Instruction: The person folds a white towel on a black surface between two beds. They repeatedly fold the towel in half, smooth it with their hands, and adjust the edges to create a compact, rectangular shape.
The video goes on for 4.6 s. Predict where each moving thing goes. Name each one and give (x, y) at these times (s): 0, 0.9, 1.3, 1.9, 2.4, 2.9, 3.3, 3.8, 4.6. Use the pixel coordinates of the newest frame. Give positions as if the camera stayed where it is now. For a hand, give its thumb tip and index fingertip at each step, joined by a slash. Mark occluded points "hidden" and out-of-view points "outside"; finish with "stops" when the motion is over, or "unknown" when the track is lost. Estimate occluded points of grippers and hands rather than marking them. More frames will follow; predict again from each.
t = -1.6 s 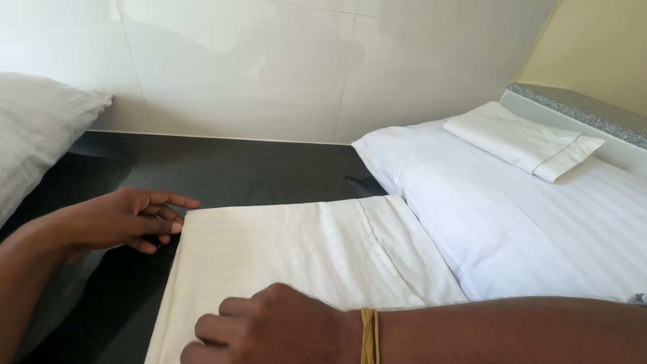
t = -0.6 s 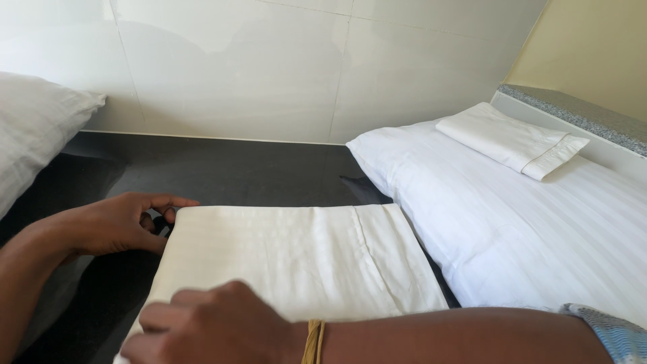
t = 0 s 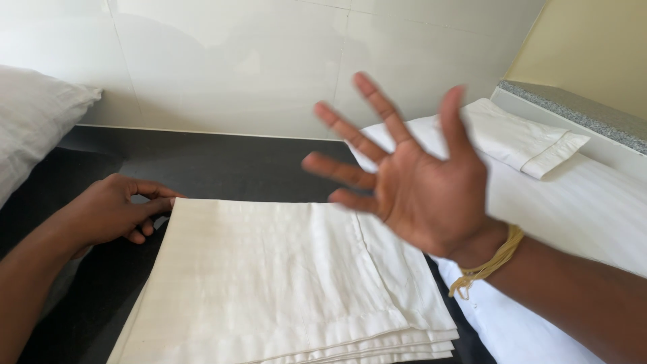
white folded towel: (285, 273) (283, 273) (279, 270) (278, 273) (280, 271) (274, 265) (280, 245) (272, 233) (262, 224)
left hand: (171, 203)/(177, 204) (192, 202)/(185, 198) (186, 196)/(182, 200) (184, 200)/(176, 204) (192, 215)/(174, 205) (241, 219)/(229, 178) (296, 262)/(280, 209) (262, 241)/(237, 193) (226, 277)/(225, 202)
right hand: (462, 95)/(359, 76) (340, 222)/(342, 191) (334, 225)/(341, 196) (345, 219)/(359, 208) (357, 212)/(367, 190) (331, 211)/(332, 179) (301, 239)/(296, 205) (313, 212)/(322, 182) (321, 225)/(322, 193)

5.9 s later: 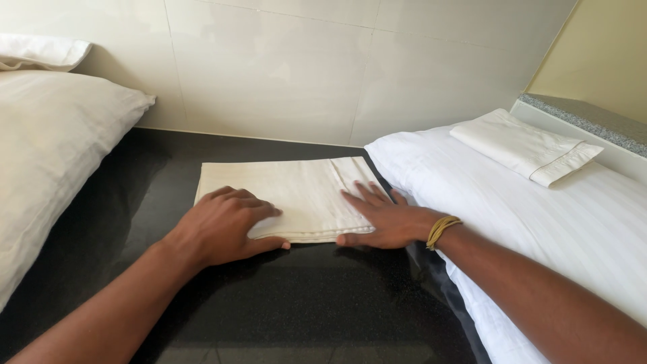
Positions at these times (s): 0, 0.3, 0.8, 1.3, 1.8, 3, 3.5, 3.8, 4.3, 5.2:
white folded towel: (289, 200) (293, 196) (289, 180) (298, 163) (278, 220) (283, 245) (286, 251) (284, 250) (285, 245) (283, 244)
left hand: (284, 245)/(278, 213) (283, 236)/(278, 218) (208, 194)/(208, 176) (198, 150)/(182, 163) (137, 121)/(167, 129) (199, 178)/(184, 186) (208, 229)/(201, 228) (209, 246)/(198, 237) (213, 193)/(202, 185) (216, 198)/(192, 182)
right hand: (343, 241)/(348, 194) (327, 251)/(329, 208) (377, 196)/(366, 189) (395, 168)/(393, 159) (398, 141)/(383, 137) (361, 196)/(371, 188) (356, 211)/(351, 173) (332, 223)/(319, 186) (359, 198)/(372, 188) (365, 189)/(372, 180)

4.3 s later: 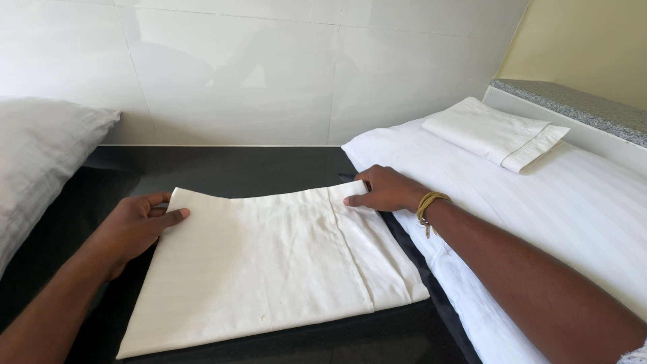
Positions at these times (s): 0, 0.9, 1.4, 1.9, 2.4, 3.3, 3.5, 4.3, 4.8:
white folded towel: (271, 259) (269, 257) (273, 241) (273, 236) (268, 222) (279, 213) (275, 212) (279, 217) (273, 213)
left hand: (188, 213)/(177, 205) (193, 217)/(166, 202) (255, 252)/(232, 205) (259, 247)/(226, 206) (268, 242)/(228, 198) (289, 259)/(271, 209) (279, 249)/(263, 209) (290, 262)/(278, 215) (286, 254)/(281, 245)
right hand: (344, 202)/(356, 190) (349, 192)/(356, 181) (283, 230)/(295, 188) (307, 227)/(319, 196) (285, 247)/(290, 201) (289, 250)/(283, 214) (289, 253)/(275, 224) (318, 270)/(308, 231) (320, 254)/(314, 233)

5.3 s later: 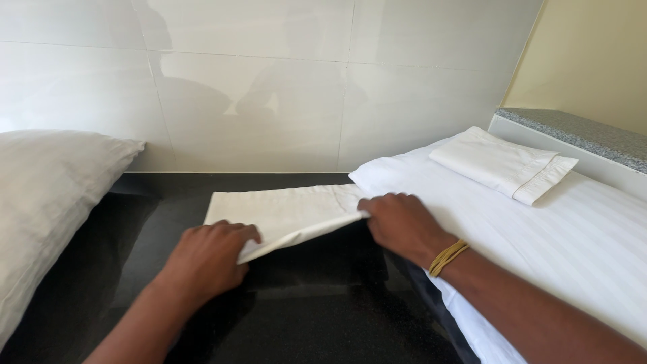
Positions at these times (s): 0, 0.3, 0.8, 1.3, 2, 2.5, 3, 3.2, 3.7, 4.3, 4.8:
white folded towel: (289, 220) (291, 208) (280, 195) (289, 254) (289, 266) (289, 257) (250, 254) (272, 258) (295, 257) stops
left hand: (241, 264)/(256, 240) (213, 225)/(204, 215) (177, 193)/(176, 188) (174, 195)/(201, 208) (271, 253)/(248, 211) (288, 268)/(272, 229) (249, 247)/(206, 261) (240, 248)/(205, 265) (285, 269)/(277, 227) (287, 271)/(256, 231) (296, 276)/(282, 235)
right hand: (376, 221)/(369, 220) (382, 207)/(377, 200) (381, 164)/(380, 166) (380, 161)/(374, 170) (318, 225)/(316, 196) (320, 249)/(319, 219) (289, 279)/(279, 255) (303, 258)/(299, 251) (289, 275)/(296, 233) (312, 255)/(322, 219) (306, 268)/(303, 234)

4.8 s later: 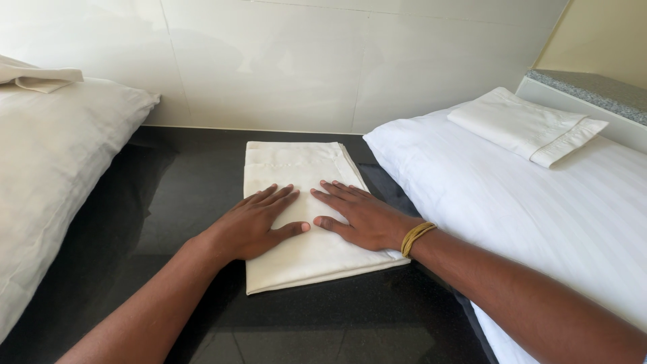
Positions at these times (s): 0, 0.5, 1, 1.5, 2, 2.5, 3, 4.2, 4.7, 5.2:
white folded towel: (307, 209) (309, 209) (314, 200) (309, 223) (308, 234) (309, 233) (305, 223) (300, 259) (299, 254) (300, 250)
left hand: (307, 229)/(294, 191) (290, 220)/(263, 185) (286, 210)/(270, 185) (271, 209)/(257, 203) (254, 210)/(227, 210) (251, 201)/(227, 177) (242, 205)/(243, 164) (220, 227)/(246, 188) (219, 218)/(234, 210) (251, 196)/(260, 182)
right hand: (318, 222)/(314, 190) (343, 204)/(350, 175) (349, 202)/(356, 174) (344, 220)/(356, 191) (346, 210)/(370, 203) (357, 201)/(365, 176) (355, 199)/(341, 171) (354, 208)/(337, 186) (351, 201)/(340, 197) (325, 188)/(316, 162)

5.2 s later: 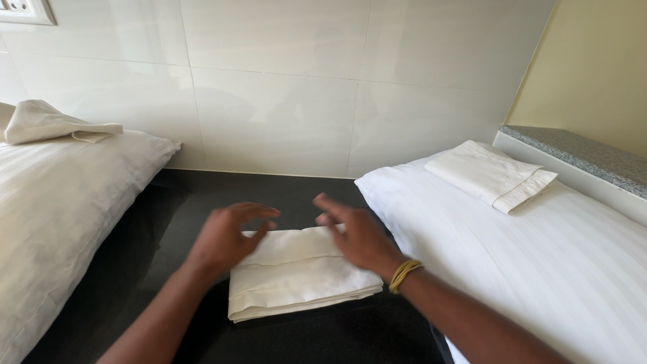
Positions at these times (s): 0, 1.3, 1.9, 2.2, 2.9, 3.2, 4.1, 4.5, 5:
white folded towel: (301, 271) (303, 265) (290, 255) (285, 251) (286, 254) (284, 254) (289, 253) (290, 257) (295, 260)
left hand: (263, 225)/(272, 213) (312, 298)/(299, 235) (284, 232)/(261, 250) (280, 228)/(258, 241) (279, 245)/(284, 244) (285, 250)/(291, 239) (285, 256)/(283, 239) (299, 281)/(281, 230) (283, 305)/(282, 231)
right hand: (324, 220)/(317, 199) (305, 264)/(312, 231) (291, 276)/(296, 245) (292, 272)/(297, 250) (292, 291)/(293, 255) (290, 294)/(293, 249) (311, 252)/(309, 239) (319, 254)/(314, 242) (312, 293)/(297, 268)

